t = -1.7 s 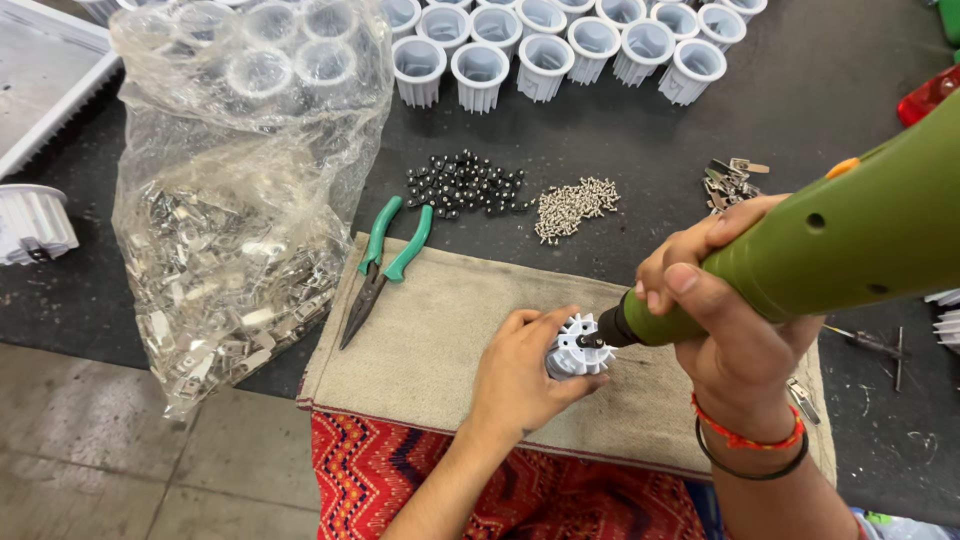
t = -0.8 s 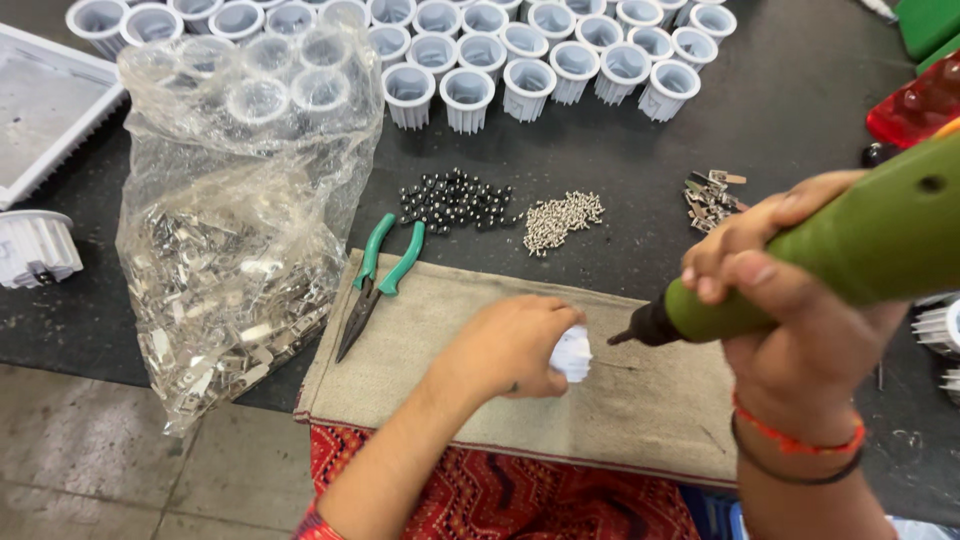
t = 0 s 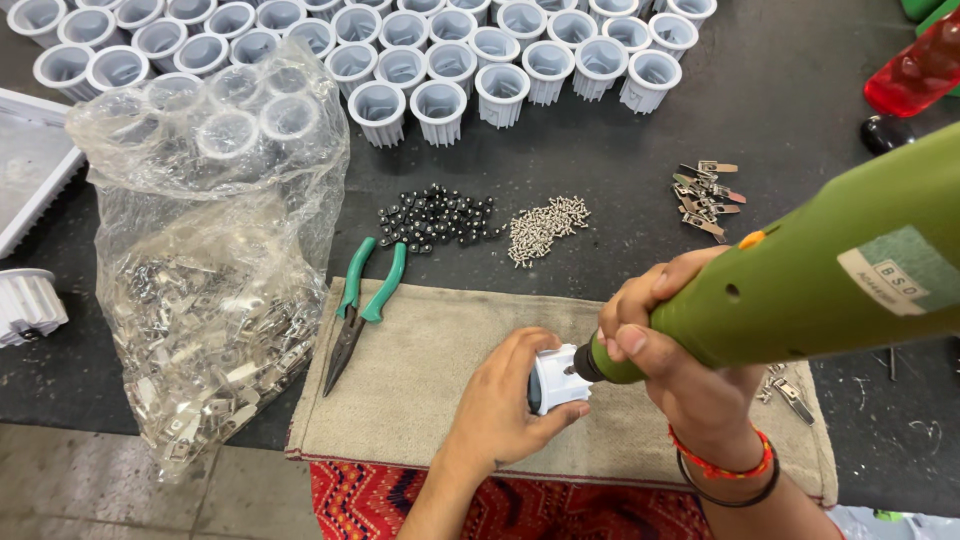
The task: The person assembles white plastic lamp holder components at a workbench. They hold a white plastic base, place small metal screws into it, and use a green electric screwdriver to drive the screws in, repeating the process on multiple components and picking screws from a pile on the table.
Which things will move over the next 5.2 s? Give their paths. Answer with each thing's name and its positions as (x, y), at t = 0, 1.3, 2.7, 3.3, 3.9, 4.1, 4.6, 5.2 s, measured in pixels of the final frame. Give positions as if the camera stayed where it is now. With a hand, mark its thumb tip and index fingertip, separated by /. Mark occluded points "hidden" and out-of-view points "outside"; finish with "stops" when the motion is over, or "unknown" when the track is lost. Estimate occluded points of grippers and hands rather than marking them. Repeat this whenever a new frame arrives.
green electric screwdriver: (795, 285) (725, 97) stops
white plastic lamp holder base: (558, 380) (536, 371) (539, 371) (536, 368) (539, 368) (551, 361) (558, 363) (562, 369)
metal spring clip: hidden hidden (591, 343) (547, 364) (549, 356) (554, 362) (563, 368) (563, 373)
left hand: (587, 410)/(553, 344) (556, 395)/(516, 317) (566, 389)/(518, 319) (566, 391)/(522, 317) (565, 384)/(545, 321) (571, 377)/(558, 319) (578, 381)/(565, 316) (579, 385)/(561, 323)
right hand: (631, 331)/(666, 290) (694, 227)/(693, 212) (604, 374)/(611, 351) (556, 389)/(557, 361) (560, 370)/(559, 362) (596, 311)/(582, 308) (549, 245)/(549, 237) (547, 248)/(552, 241)

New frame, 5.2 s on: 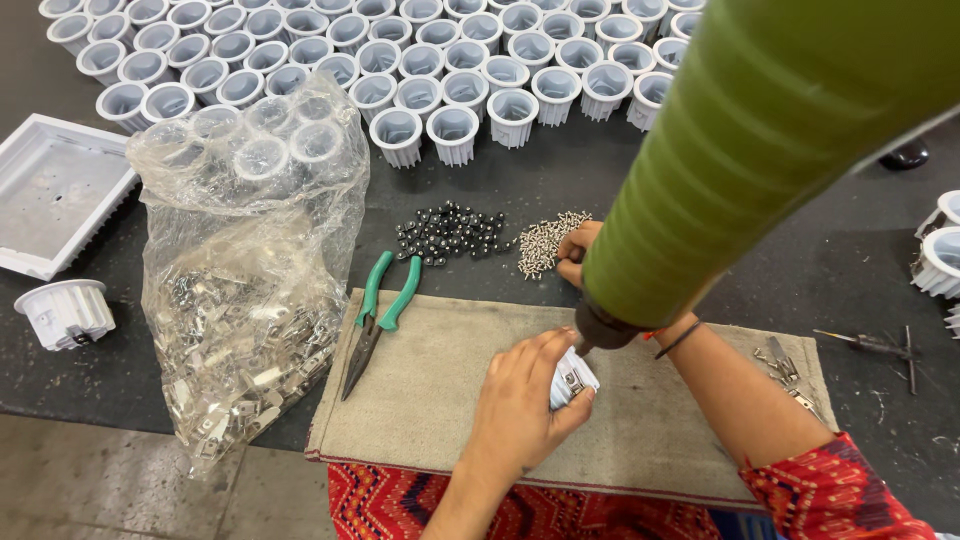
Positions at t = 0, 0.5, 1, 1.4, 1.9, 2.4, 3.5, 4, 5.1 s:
green electric screwdriver: (742, 135) (742, 135) (742, 135) (742, 135) (742, 135) (791, 179) (765, 333) (757, 377) (806, 295)
white plastic lamp holder base: (571, 378) (572, 376) (568, 378) (571, 379) (577, 371) (576, 372) (578, 375) (590, 383) (551, 425)
left hand: (589, 395)/(570, 333) (591, 388)/(564, 330) (590, 391)/(566, 330) (593, 388)/(567, 329) (596, 385)/(565, 327) (597, 382)/(564, 329) (603, 386)/(569, 331) (613, 400)/(576, 338) (574, 448)/(522, 350)
right hand: (558, 262)/(563, 255) (593, 282)/(584, 255) (591, 388)/(584, 376) (594, 371)/(585, 365) (595, 354)/(591, 343) (648, 234)/(686, 199) (678, 322)/(717, 302) (709, 362)/(750, 346) (692, 336)/(725, 306)

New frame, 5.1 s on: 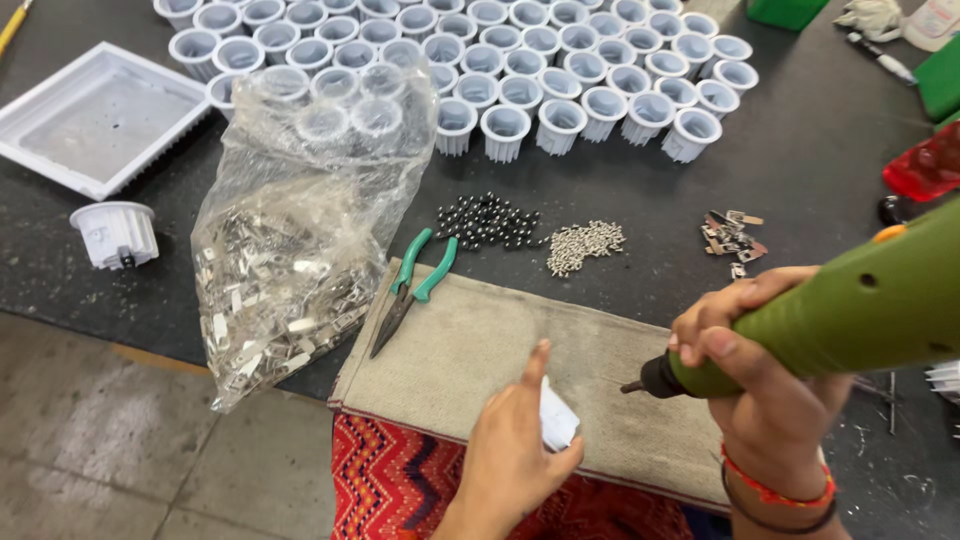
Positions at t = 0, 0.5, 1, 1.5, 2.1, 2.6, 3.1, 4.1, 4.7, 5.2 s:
green electric screwdriver: (825, 315) (812, 319) (798, 325) (781, 341) (789, 282) (884, 146) (767, 153) stops
white plastic lamp holder base: (557, 415) (579, 376) (582, 379) (584, 379) (582, 379) (574, 373) (572, 373) stops
left hand: (575, 441)/(539, 341) (598, 394)/(582, 325) (602, 399)/(587, 329) (604, 398)/(588, 329) (600, 399)/(589, 331) (594, 396)/(565, 320) (592, 396)/(565, 321) (589, 398)/(565, 322) (586, 397)/(572, 326) (586, 387)/(578, 331)
right hand: (718, 338)/(752, 315) (672, 330)/(705, 307) (677, 328)/(709, 305) (680, 339)/(713, 323) (650, 322)/(680, 279) (723, 340)/(653, 305) (722, 266)/(741, 258) (587, 394)/(588, 376) (580, 384)/(590, 364) (592, 365)/(590, 358)

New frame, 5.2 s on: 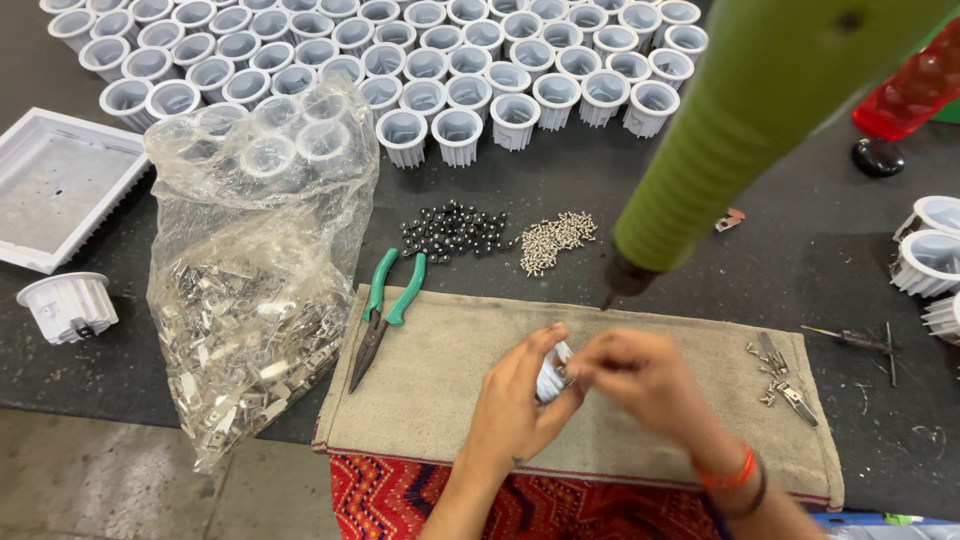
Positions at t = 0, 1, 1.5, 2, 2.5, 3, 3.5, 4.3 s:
green electric screwdriver: (735, 112) (735, 112) (735, 112) (735, 112) (735, 112) (735, 112) (758, 254) (750, 287)
metal spring clip: (561, 364) (567, 379) (570, 376) (573, 372) stops
left hand: (578, 385)/(561, 329) (585, 389)/(563, 331) (585, 395)/(566, 329) (588, 394)/(566, 330) (591, 396)/(567, 329) (595, 379)/(564, 326) stops
right hand: (581, 361)/(578, 354) (583, 298)/(581, 284) (584, 388)/(577, 374) (590, 371)/(590, 364) (592, 368)/(593, 365) (706, 217)/(709, 210) (663, 262)/(693, 239) (650, 293)/(682, 282)

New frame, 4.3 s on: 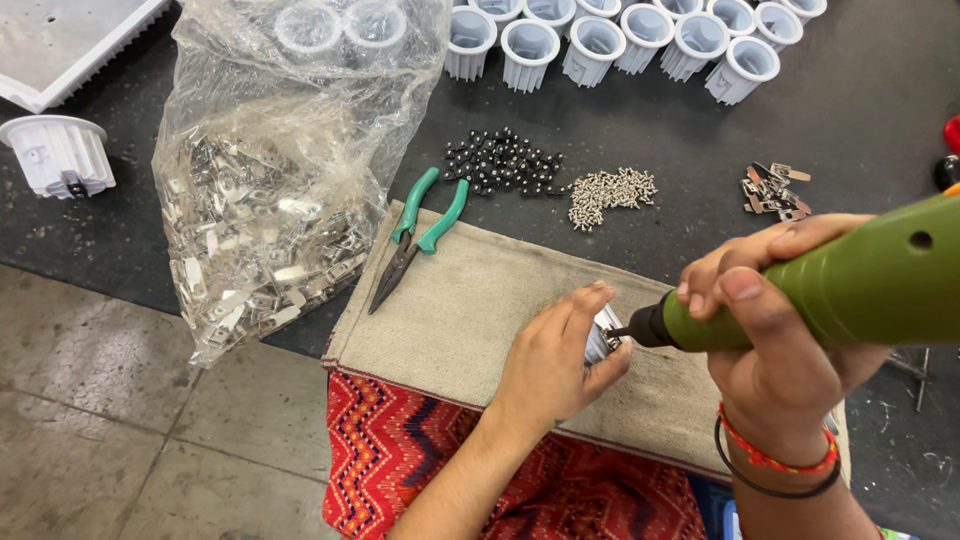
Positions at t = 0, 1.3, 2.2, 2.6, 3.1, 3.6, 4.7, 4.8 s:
green electric screwdriver: (825, 285) (779, 346) outside stops
white plastic lamp holder base: (603, 334) (620, 350) (596, 331) (590, 329) (603, 340) (581, 363) (602, 376) (600, 385)
metal spring clip: (609, 337) (622, 354) (600, 325) (599, 322) hidden hidden hidden hidden
left hand: (628, 347)/(605, 288) (639, 366)/(616, 304) (617, 359)/(589, 284) (609, 351)/(583, 280) (618, 372)/(613, 300) (605, 393)/(585, 310) (596, 407)/(600, 320) (588, 402)/(591, 321)
right hand: (743, 270)/(785, 264) (820, 381)/(857, 332) (653, 332)/(663, 310) (606, 343)/(621, 323) (596, 353)/(602, 313) (604, 375)/(607, 342) (592, 413)/(595, 331) (596, 423)/(616, 337)

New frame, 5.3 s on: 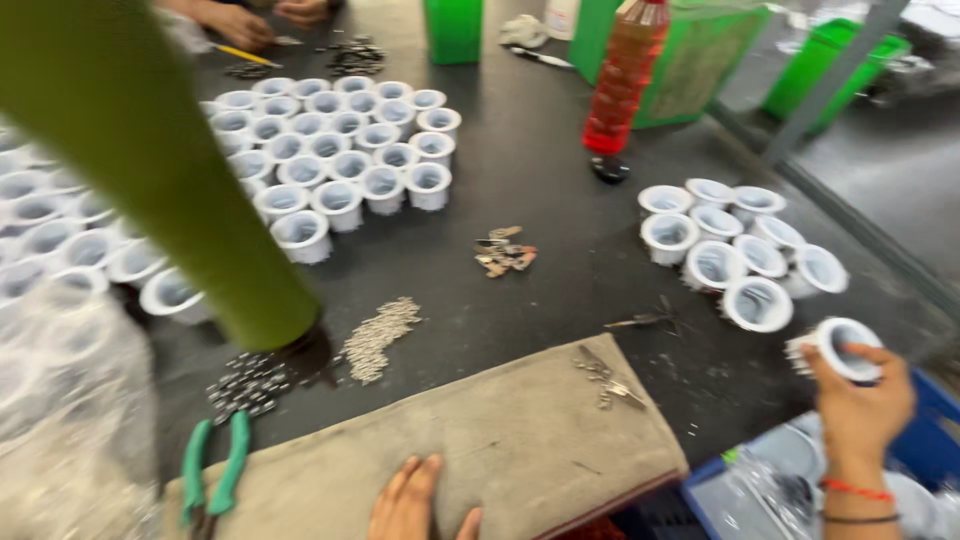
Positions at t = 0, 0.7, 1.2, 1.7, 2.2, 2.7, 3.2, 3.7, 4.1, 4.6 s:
green electric screwdriver: (158, 165) (158, 165) (158, 165) (158, 165) (402, 147) (609, 255) (619, 296) (606, 276) (607, 294) (620, 284)
white plastic lamp holder base: (248, 272) (248, 272) (292, 321) (416, 451) (437, 473) (434, 474) (422, 480) (410, 486) stops
small black screw: hidden hidden hidden hidden hidden hidden hidden hidden (346, 387) (377, 410)
left hand: (470, 512)/(429, 457) (311, 316)/(295, 298) (268, 301)/(283, 317) (381, 449)/(380, 426) (469, 488)/(434, 422) (484, 483)/(435, 434) (485, 492)/(433, 434) (339, 377)/(336, 369) (348, 393)/(339, 385) (387, 421)/(380, 407)
right hand: (802, 338)/(841, 347) (593, 404)/(601, 381) (542, 420)/(543, 416) (553, 395)/(548, 393) (261, 259)/(293, 119) (456, 366)/(468, 307) (454, 403)/(466, 358) (446, 399)/(458, 354) (431, 409)/(445, 366) (452, 399)/(467, 354)

